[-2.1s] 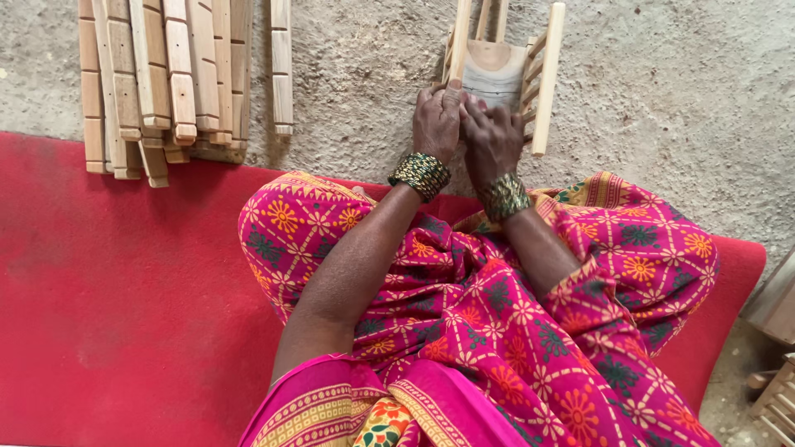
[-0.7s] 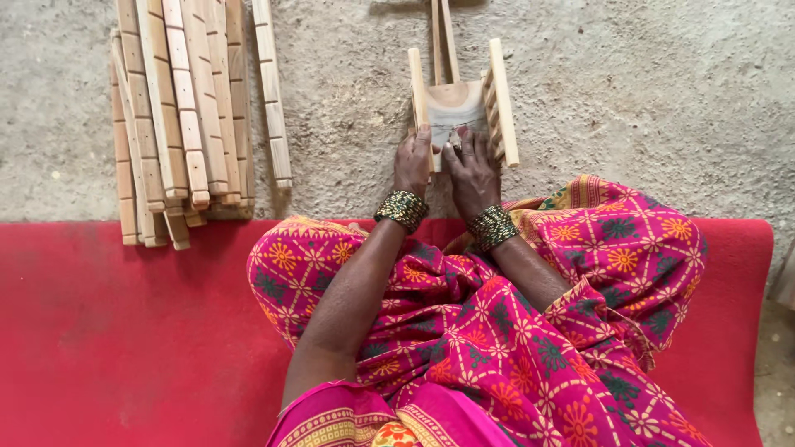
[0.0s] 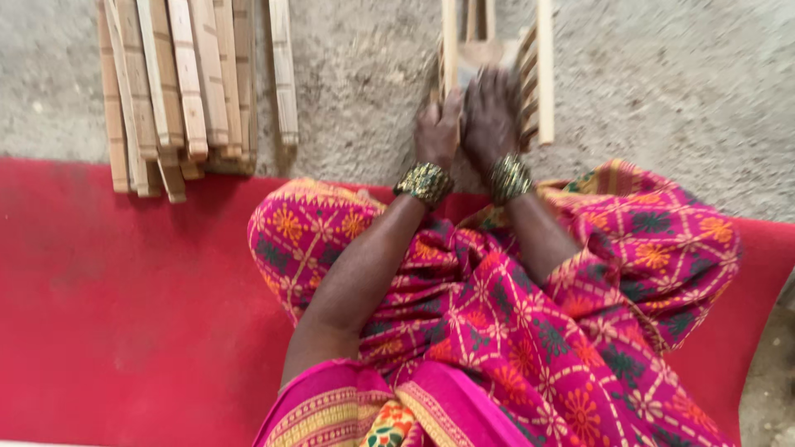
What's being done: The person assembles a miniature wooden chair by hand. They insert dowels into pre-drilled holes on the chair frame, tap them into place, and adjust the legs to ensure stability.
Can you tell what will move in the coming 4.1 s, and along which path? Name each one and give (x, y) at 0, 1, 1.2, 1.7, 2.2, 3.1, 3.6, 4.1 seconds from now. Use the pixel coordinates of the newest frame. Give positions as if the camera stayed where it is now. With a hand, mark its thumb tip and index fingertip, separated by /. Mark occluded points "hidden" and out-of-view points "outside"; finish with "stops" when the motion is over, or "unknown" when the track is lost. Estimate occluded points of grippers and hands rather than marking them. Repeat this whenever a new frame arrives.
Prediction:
small reddish-brown sandpaper piece: hidden (504, 40) (504, 41) (491, 75) (479, 109) (505, 78) (523, 56) hidden
left hand: (457, 91)/(451, 115) (467, 92)/(469, 119) (470, 95)/(470, 120) (457, 91)/(451, 104) (440, 83)/(448, 104) (446, 96)/(444, 120) (451, 97)/(444, 114) (450, 98)/(444, 109)
right hand: (465, 104)/(473, 67) (489, 54)/(489, 55) (502, 58)/(497, 49) (477, 77)/(462, 69) (482, 133)/(475, 121) (523, 127)/(506, 118) (538, 88)/(527, 59) (547, 53)/(525, 31)

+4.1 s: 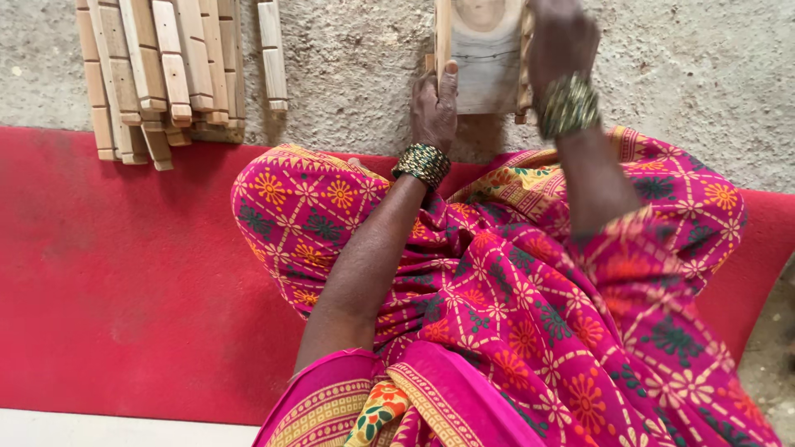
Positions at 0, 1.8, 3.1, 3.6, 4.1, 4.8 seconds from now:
small reddish-brown sandpaper piece: hidden hidden hidden (515, 96) (498, 90) (477, 82)
left hand: (450, 67)/(444, 80) (451, 80)/(456, 81) (436, 76)/(443, 75) (434, 75)/(441, 72) (437, 73)/(443, 70) (444, 84)/(447, 82)
right hand: (552, 17)/outside (457, 14)/outside (469, 110)/(461, 99) (530, 102)/(516, 88) (508, 109)/(501, 96) (479, 94)/(474, 81)

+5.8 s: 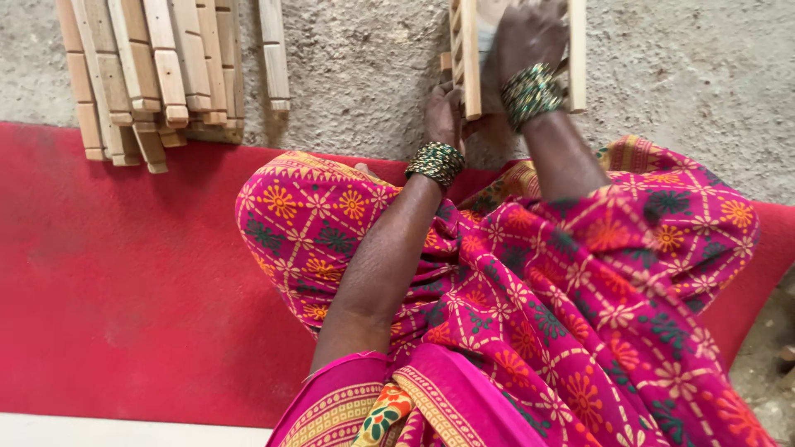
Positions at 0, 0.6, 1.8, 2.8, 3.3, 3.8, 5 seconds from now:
small reddish-brown sandpaper piece: hidden hidden (500, 57) hidden hidden hidden (566, 59)
left hand: (460, 83)/(464, 78) (460, 85)/(466, 78) (455, 77)/(458, 67) (455, 79)/(459, 73) (454, 84)/(461, 81) (457, 86)/(463, 79) (449, 67)/(459, 65)

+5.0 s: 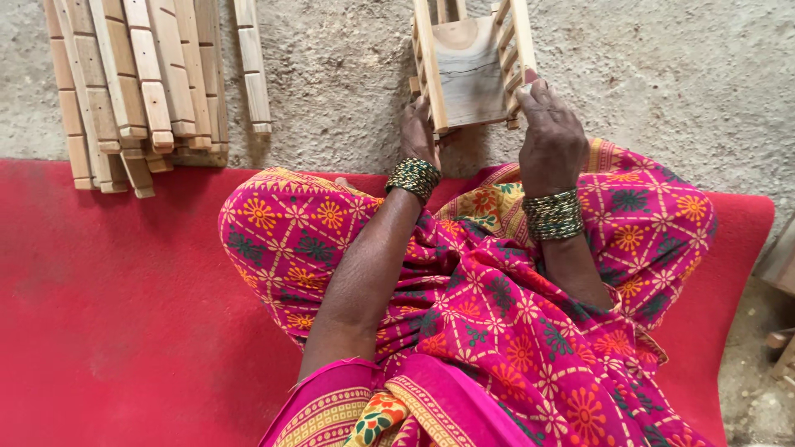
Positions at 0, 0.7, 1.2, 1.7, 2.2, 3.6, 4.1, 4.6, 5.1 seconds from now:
miniature wooden cart frame: (470, 70) (476, 77) (484, 75) (473, 68) (469, 67) (467, 75) (470, 84) (462, 108) (415, 83)
small reddish-brown sandpaper piece: (530, 77) hidden hidden (425, 87) (487, 88) (539, 118) (543, 107) (538, 111) (525, 111)
left hand: (426, 93)/(436, 91) (429, 100)/(440, 96) (434, 105)/(439, 99) (437, 97)/(442, 83) (421, 81)/(445, 85) (444, 118)/(433, 97) (429, 115)/(430, 89) (408, 104)/(422, 76) (361, 32)/(372, 3)

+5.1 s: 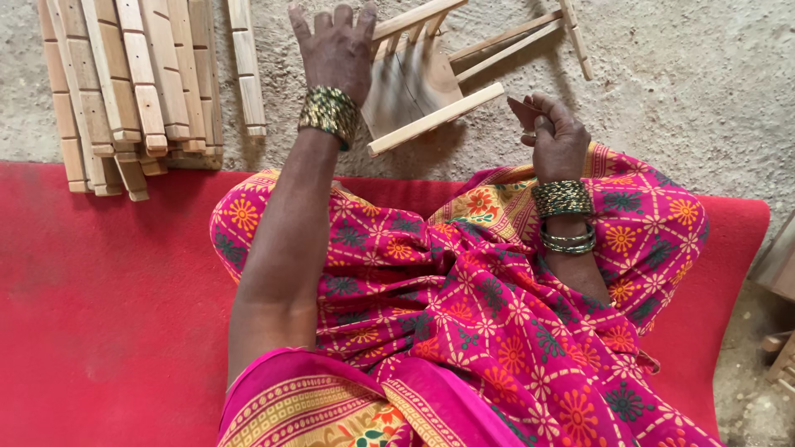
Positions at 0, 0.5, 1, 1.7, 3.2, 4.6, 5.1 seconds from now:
miniature wooden cart frame: (412, 84) (400, 71) (386, 73) (390, 80) (398, 68) (399, 65) (398, 56)
small reddish-brown sandpaper piece: (523, 113) (522, 112) (532, 97) (474, 92) hidden hidden hidden
left hand: (359, 34)/(369, 5) (423, 116)/(420, 109) (392, 104)/(382, 117) (429, 134)/(415, 129) (447, 99)/(438, 104) (466, 124)/(433, 112) (461, 114)/(430, 106)
right hand: (540, 119)/(533, 94) (539, 118)/(532, 94) (552, 106)/(545, 86) (473, 113)/(464, 102) (476, 71)/(470, 70) outside (562, 70)/(556, 77)

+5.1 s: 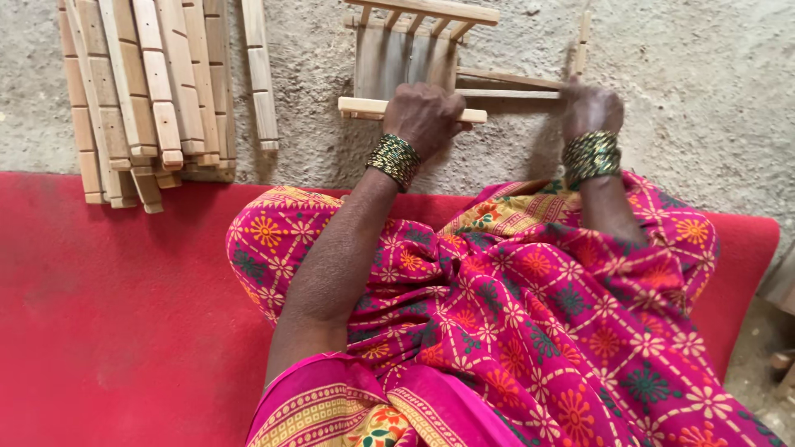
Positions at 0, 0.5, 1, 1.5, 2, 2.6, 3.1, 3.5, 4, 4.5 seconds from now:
miniature wooden cart frame: (406, 67) (394, 65) (397, 63) (396, 48) stops
small reddish-brown sandpaper piece: hidden (578, 108) (571, 82) (564, 92) hidden hidden hidden hidden (453, 46) (451, 55)
left hand: (468, 124)/(438, 116) (453, 99)/(440, 79) (448, 102)/(421, 62) (374, 94)/(356, 77) (382, 85)/(346, 69) (399, 86)/(351, 61) stops
right hand: (570, 81)/(563, 88) (590, 114)/(585, 108) (576, 90)/(564, 86) (562, 100)/(554, 98) (575, 73)/(560, 68) (582, 61)/(569, 57) (540, 59)/(545, 64) (482, 63)/(479, 69) (463, 65)/(454, 59) (461, 60)/(457, 61)

